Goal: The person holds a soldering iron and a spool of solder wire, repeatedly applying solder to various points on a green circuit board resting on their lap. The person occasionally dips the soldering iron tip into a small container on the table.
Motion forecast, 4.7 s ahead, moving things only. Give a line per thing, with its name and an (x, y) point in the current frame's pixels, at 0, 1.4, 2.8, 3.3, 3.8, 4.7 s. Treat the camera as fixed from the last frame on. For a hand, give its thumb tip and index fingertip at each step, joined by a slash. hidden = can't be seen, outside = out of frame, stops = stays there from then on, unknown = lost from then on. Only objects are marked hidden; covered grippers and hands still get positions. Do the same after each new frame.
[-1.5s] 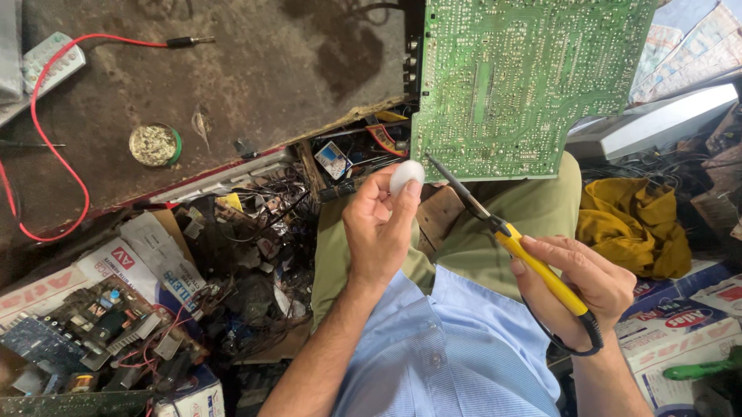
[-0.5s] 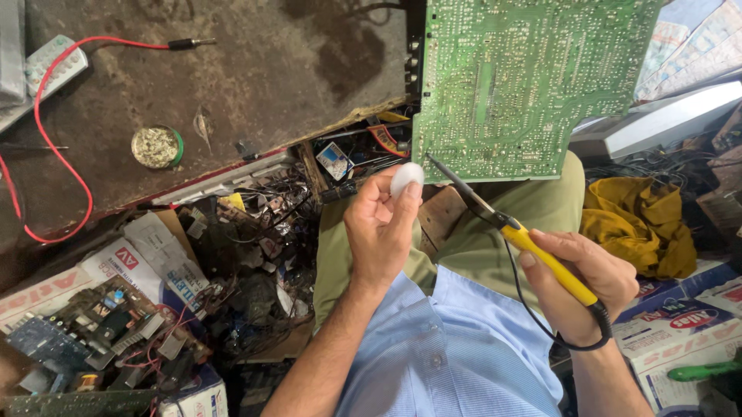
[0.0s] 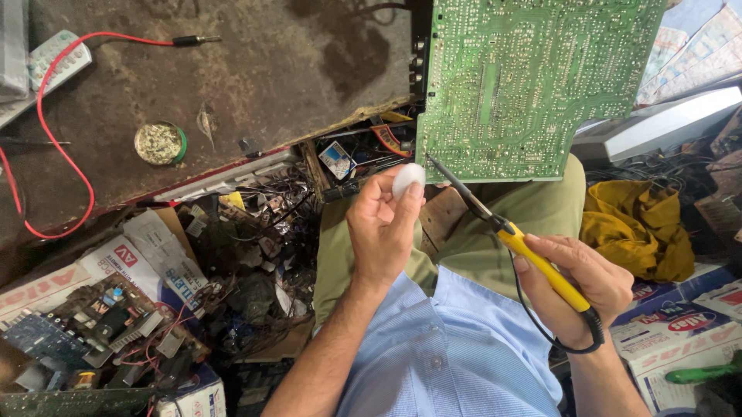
yellow soldering iron: (516, 241) (510, 237) (533, 254) (515, 244) (511, 242) (497, 240)
left hand: (414, 189)/(410, 172) (413, 187)/(410, 171) (417, 192)/(415, 188) (409, 183)/(409, 174) stops
right hand: (523, 253)/(535, 234) (517, 252)/(529, 238) (544, 268)/(556, 250) (530, 259)/(539, 244) (525, 256)/(533, 239) (507, 255)/(512, 241)

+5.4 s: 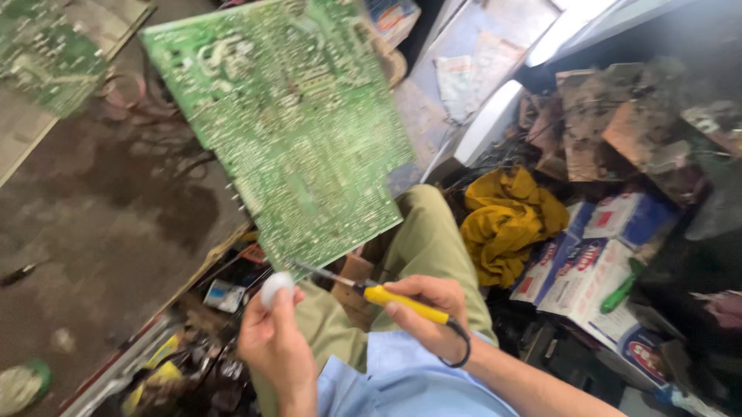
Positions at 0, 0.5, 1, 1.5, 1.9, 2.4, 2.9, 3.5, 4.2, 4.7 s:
yellow soldering iron: (378, 295) (407, 271) (410, 269) (411, 270) (426, 289) (446, 273) (460, 252) (451, 261) (423, 274) (417, 270)
white solder wire spool: (277, 290) (302, 272) (304, 275) (304, 276) (262, 330) outside (10, 385) (297, 293) (308, 268) (310, 266)
left hand: (283, 292)/(282, 284) (309, 272)/(306, 268) (311, 276)/(310, 271) (309, 278)/(305, 271) (268, 337)/(261, 320) outside (5, 378)/(25, 383) (296, 296)/(299, 289) (308, 268)/(310, 260) (311, 266)/(311, 259)
right hand: (394, 306)/(390, 290) (423, 278)/(417, 263) (425, 276)/(419, 260) (426, 277)/(420, 262) (444, 296)/(437, 277) (472, 276)/(466, 262) (482, 260)/(481, 251) (461, 268)/(468, 254) (435, 278)/(438, 263) (428, 274)/(429, 260)

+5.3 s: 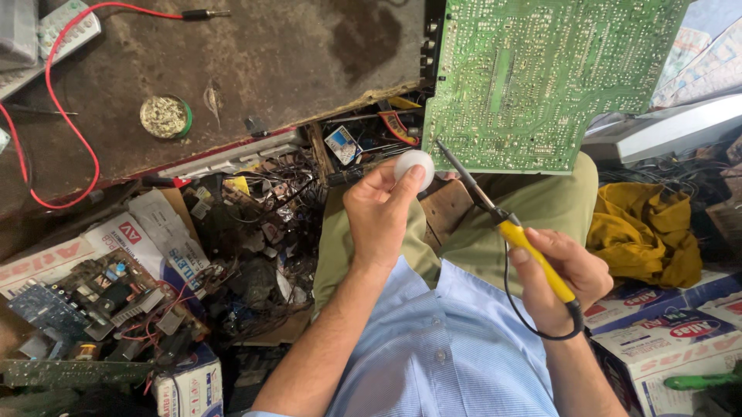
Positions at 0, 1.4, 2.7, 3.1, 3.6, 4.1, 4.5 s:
yellow soldering iron: (512, 233) (509, 237) (492, 239) (546, 278) (582, 261) (589, 162) (610, 202)
white solder wire spool: (414, 170) (415, 172) (405, 172) (334, 199) (199, 246) (381, 207) (401, 202)
left hand: (418, 171)/(417, 161) (420, 177)/(421, 169) (409, 178)/(410, 165) (333, 213)/(340, 204) (202, 250)/(200, 251) (379, 209)/(376, 178) (416, 222)/(396, 174)
right hand: (524, 245)/(531, 232) (517, 249)/(526, 235) (497, 256)/(511, 238) (564, 296)/(577, 270) (594, 277)/(612, 255) (601, 172)/(618, 148) (623, 215)/(637, 199)

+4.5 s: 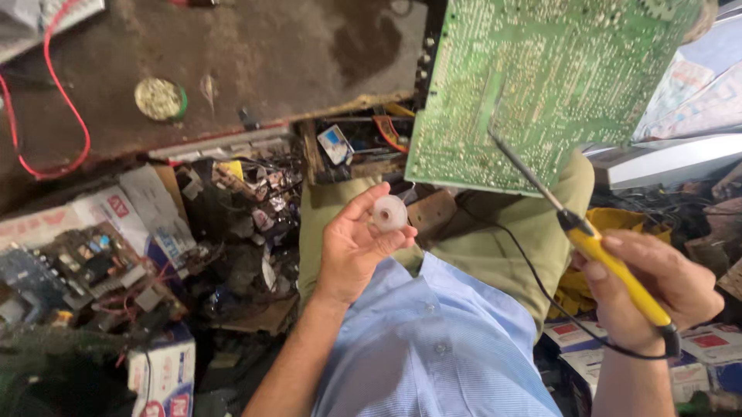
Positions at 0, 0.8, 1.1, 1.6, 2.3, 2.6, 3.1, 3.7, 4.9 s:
yellow soldering iron: (586, 241) (548, 262) (543, 249) (518, 240) (513, 239) (511, 236) (509, 236) (500, 242) (508, 239)
white solder wire spool: (388, 213) (411, 195) (415, 191) (411, 182) (407, 183) stops
left hand: (400, 235)/(387, 185) (429, 211)/(403, 169) (434, 205)/(406, 164) (430, 197)/(400, 157) (427, 196)/(398, 158) (429, 195)/(400, 159) (432, 196)/(402, 159) (432, 198)/(400, 159) (427, 203)/(398, 164)
right hand: (595, 255)/(611, 241) (555, 279)/(566, 266) (548, 261)/(562, 247) (525, 251)/(537, 238) (522, 249)/(534, 236) (521, 249)/(531, 235) (517, 246)/(529, 233) (509, 254)/(518, 241) (518, 252)/(522, 241)

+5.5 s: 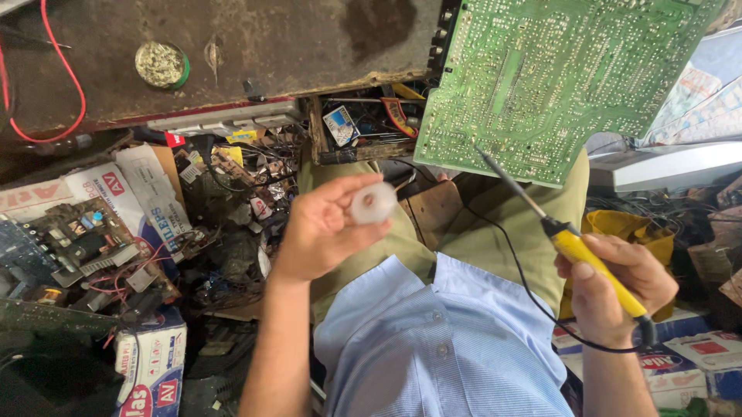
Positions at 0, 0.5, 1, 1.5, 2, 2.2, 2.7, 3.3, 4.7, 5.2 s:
yellow soldering iron: (567, 242) (594, 241) (602, 235) (597, 241) (555, 241) (536, 235) (525, 229) (521, 227) (514, 229) (509, 229)
white solder wire spool: (372, 203) (191, 215) (132, 78) (163, 56) (419, 169) (413, 166) stops
left hand: (377, 237)/(378, 183) (204, 222)/(196, 216) (157, 91)/(130, 69) (200, 75)/(151, 30) (438, 188)/(429, 153) (430, 184)/(414, 147) (427, 185)/(416, 152) (427, 185)/(415, 151) stops
right hand: (587, 263)/(587, 247) (613, 263)/(619, 247) (617, 262)/(624, 249) (611, 259)/(618, 244) (564, 255)/(581, 240) (544, 255)/(556, 237) (529, 243)/(540, 225) (526, 242)/(536, 223) (521, 246)/(526, 226) (512, 248)/(519, 229)

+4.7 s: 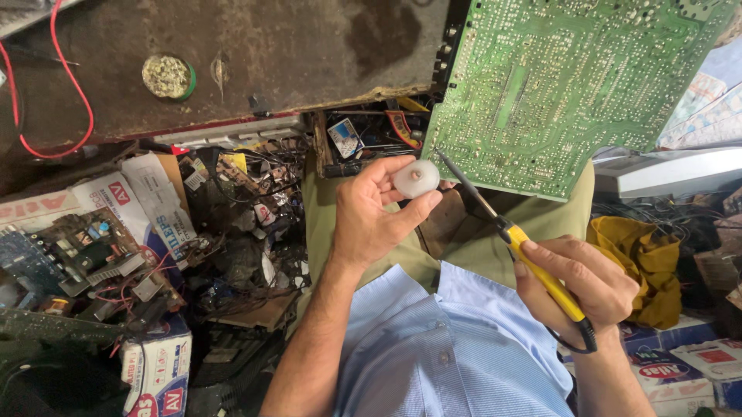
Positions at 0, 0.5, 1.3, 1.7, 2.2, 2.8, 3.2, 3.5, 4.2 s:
yellow soldering iron: (518, 241) (513, 241) (509, 245) (503, 247) (501, 246) (503, 245) (505, 249) (509, 243) (510, 243)
right hand: (525, 258)/(530, 239) (516, 260)/(523, 242) (515, 265)/(525, 248) (505, 266)/(515, 246) (508, 264)/(520, 247) (508, 264)/(522, 246) (510, 270)/(522, 249) (514, 265)/(526, 246) (516, 262)/(527, 243)

